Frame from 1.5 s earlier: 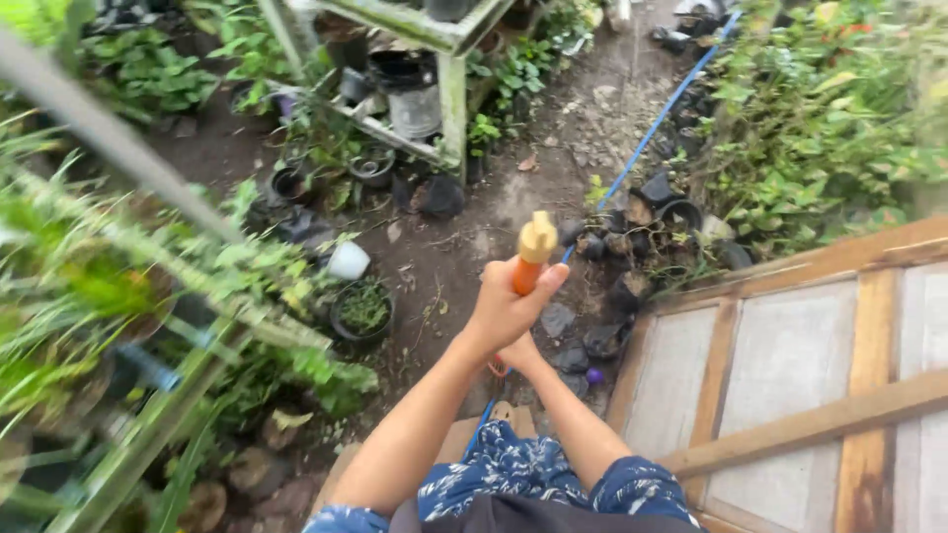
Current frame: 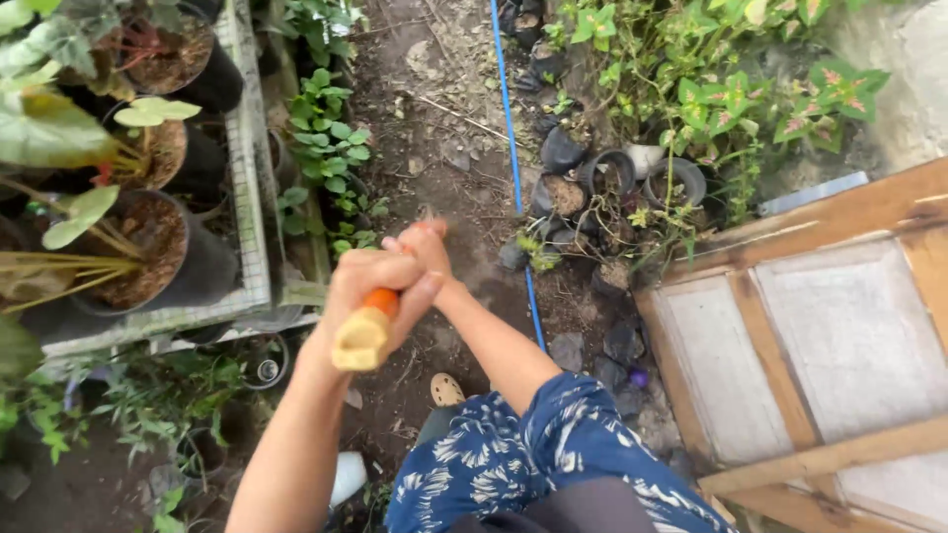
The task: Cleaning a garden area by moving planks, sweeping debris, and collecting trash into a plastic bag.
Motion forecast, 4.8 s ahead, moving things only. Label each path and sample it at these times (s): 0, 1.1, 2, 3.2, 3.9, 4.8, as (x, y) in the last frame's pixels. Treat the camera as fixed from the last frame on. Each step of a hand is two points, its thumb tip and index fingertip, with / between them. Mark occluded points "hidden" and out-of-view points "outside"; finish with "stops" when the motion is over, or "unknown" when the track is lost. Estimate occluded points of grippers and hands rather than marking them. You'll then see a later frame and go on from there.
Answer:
orange-handled stick broom: (385, 299) (302, 261) (372, 79) outside outside outside
left hand: (426, 285)/(395, 307) (212, 255)/(220, 262) outside outside outside outside
right hand: (394, 257)/(407, 271) (356, 257)/(362, 271) (393, 116)/(400, 129) outside outside outside

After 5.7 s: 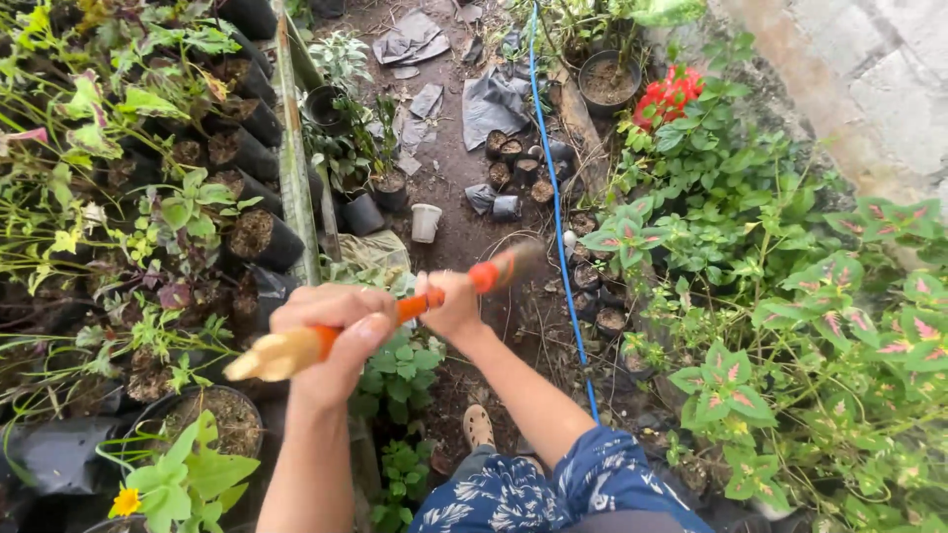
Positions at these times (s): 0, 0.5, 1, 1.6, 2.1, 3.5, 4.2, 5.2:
orange-handled stick broom: (415, 305) (466, 358) (459, 331) (455, 305) (427, 229) (626, 68) (631, 71) (734, 98)
red plastic bag: (668, 98) (668, 98) (668, 98) (668, 98) (668, 98) (668, 98) (665, 103) (776, 59)
left hand: (385, 314)/(372, 333) (439, 351)/(428, 371) (444, 317)/(427, 337) (440, 311)/(428, 317) (425, 176)/(392, 199) (597, 53)/(600, 48) (638, 44)/(640, 38) (732, 70)/(710, 73)
right hand: (420, 282)/(431, 294) (471, 357)/(478, 365) (454, 334)/(456, 339) (436, 305)/(447, 309) (427, 189)/(442, 208) (631, 38)/(625, 44) (645, 128)/(664, 126) (850, 145)/(863, 144)

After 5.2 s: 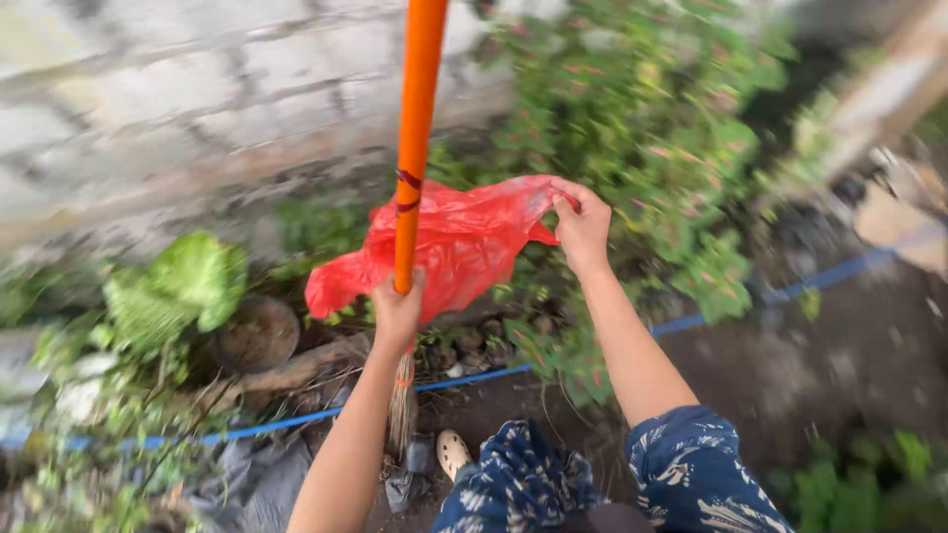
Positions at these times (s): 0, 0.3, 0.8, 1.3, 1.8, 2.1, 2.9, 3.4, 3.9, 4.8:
orange-handled stick broom: (404, 252) (550, 276) (666, 321) (725, 344) (787, 379) (878, 511) (746, 473) stops
red plastic bag: (452, 244) (683, 306) (857, 456) outside outside outside outside outside outside (597, 500)
left hand: (420, 271)/(414, 291) (627, 305)/(614, 323) (782, 377)/(760, 388) (837, 389)/(823, 396) (872, 417)/(851, 407) (894, 507)/(897, 499) outside outside outside (586, 450)/(589, 439)
right hand: (559, 198)/(555, 186) (782, 362)/(787, 348) outside outside outside outside outside outside outside outside

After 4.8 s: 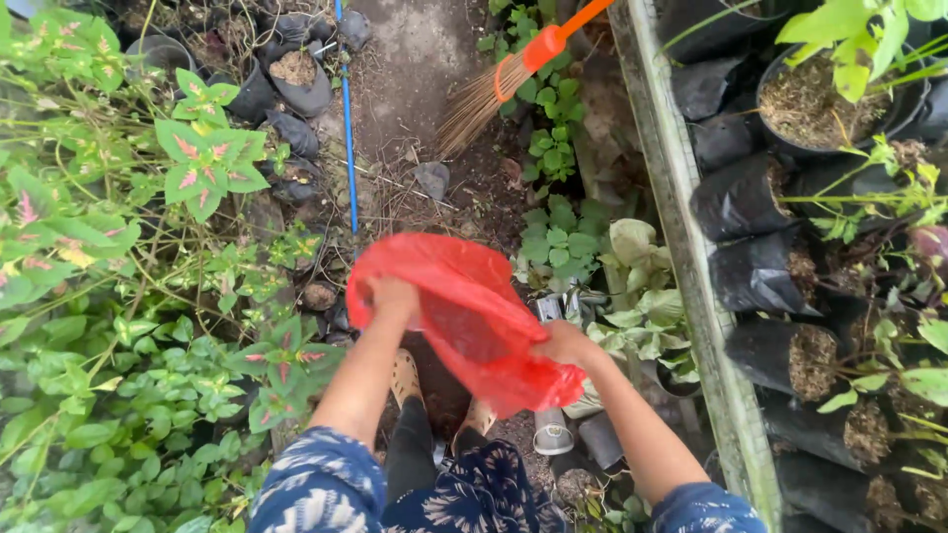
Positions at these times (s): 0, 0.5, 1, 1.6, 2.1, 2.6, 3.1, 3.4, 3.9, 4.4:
red plastic bag: (462, 323) (511, 303) (516, 283) (531, 300) (529, 307) (508, 316) (492, 311) (467, 275) (432, 276) (450, 272)
bundle of dry twigs: (415, 207) (415, 207) (415, 207) (415, 207) (487, 202) (471, 202) (417, 196) (417, 191) (420, 178) (447, 165)
left hand: (426, 306)/(420, 296) (441, 270)/(442, 266) (420, 232)/(393, 210) (503, 243)/(469, 219) (510, 218)/(466, 214) (465, 225)/(453, 210) (417, 200)/(417, 201) (423, 214)/(434, 208) (427, 172)/(424, 155) (414, 209)/(390, 183)
right hand: (534, 352)/(546, 345) (555, 283)/(576, 291) (549, 244)/(557, 241) (558, 265)/(563, 264) (560, 280)/(563, 280) (553, 288)/(558, 286) (508, 261)/(517, 214) (462, 226)/(462, 177) (437, 222)/(438, 200) (474, 211)/(476, 214)

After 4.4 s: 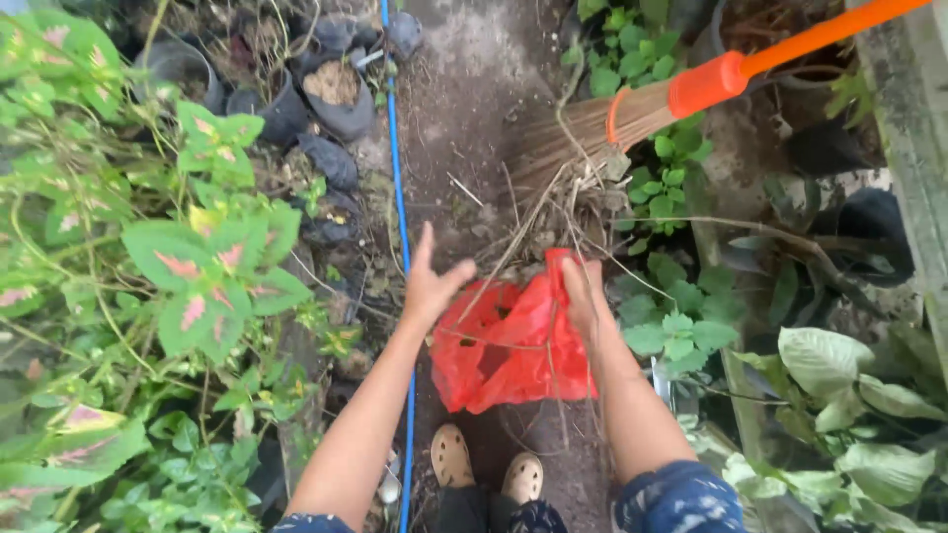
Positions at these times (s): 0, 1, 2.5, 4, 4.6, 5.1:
red plastic bag: (511, 341) (524, 199) (459, 19) (517, 129) outside outside
bundle of dry twigs: (555, 222) outside hidden outside stops
left hand: (474, 263)/(438, 222) outside (392, 70)/(385, 99) (416, 143)/(412, 161) (403, 26)/(405, 36) outside
right hand: (547, 258)/(549, 261) (593, 139)/(601, 137) (592, 52)/(592, 45) (643, 23)/(637, 29) outside outside

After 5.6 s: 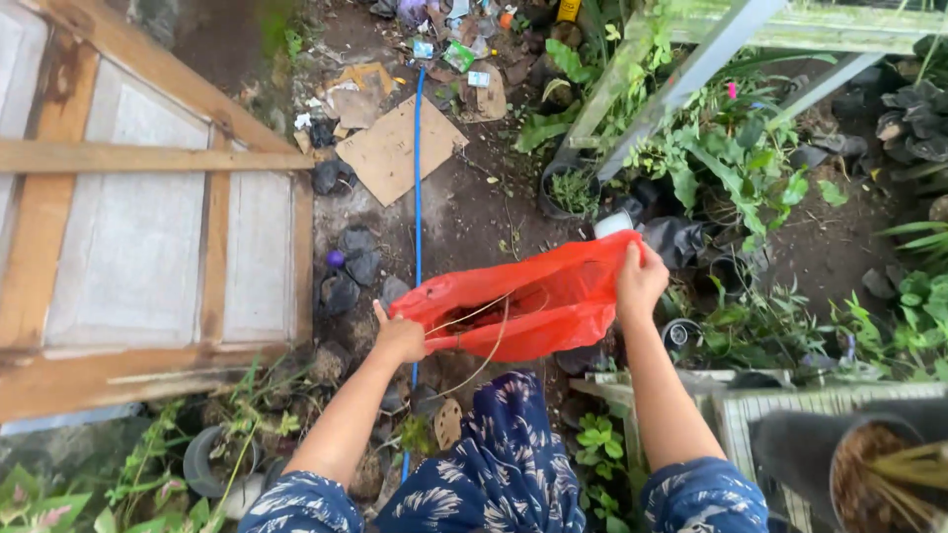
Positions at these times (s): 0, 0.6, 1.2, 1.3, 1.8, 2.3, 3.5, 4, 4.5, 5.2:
red plastic bag: (518, 303) (517, 156) (528, 73) (533, 56) (510, 13) (489, 20) (508, 23) outside outside outside
bundle of dry twigs: (481, 314) (481, 314) (481, 314) (481, 314) (481, 314) (497, 10) outside stops
left hand: (419, 348)/(411, 343) (437, 151)/(429, 142) (492, 126)/(473, 125) (491, 129)/(482, 131) (480, 76)/(479, 73) (493, 25)/(494, 34) (460, 5)/(459, 11) outside outside outside
right hand: (626, 243)/(627, 239) (604, 139)/(605, 138) (547, 6)/(540, 9) outside outside outside (571, 17)/(579, 19) (522, 31)/(526, 34) (555, 45)/(564, 50) outside

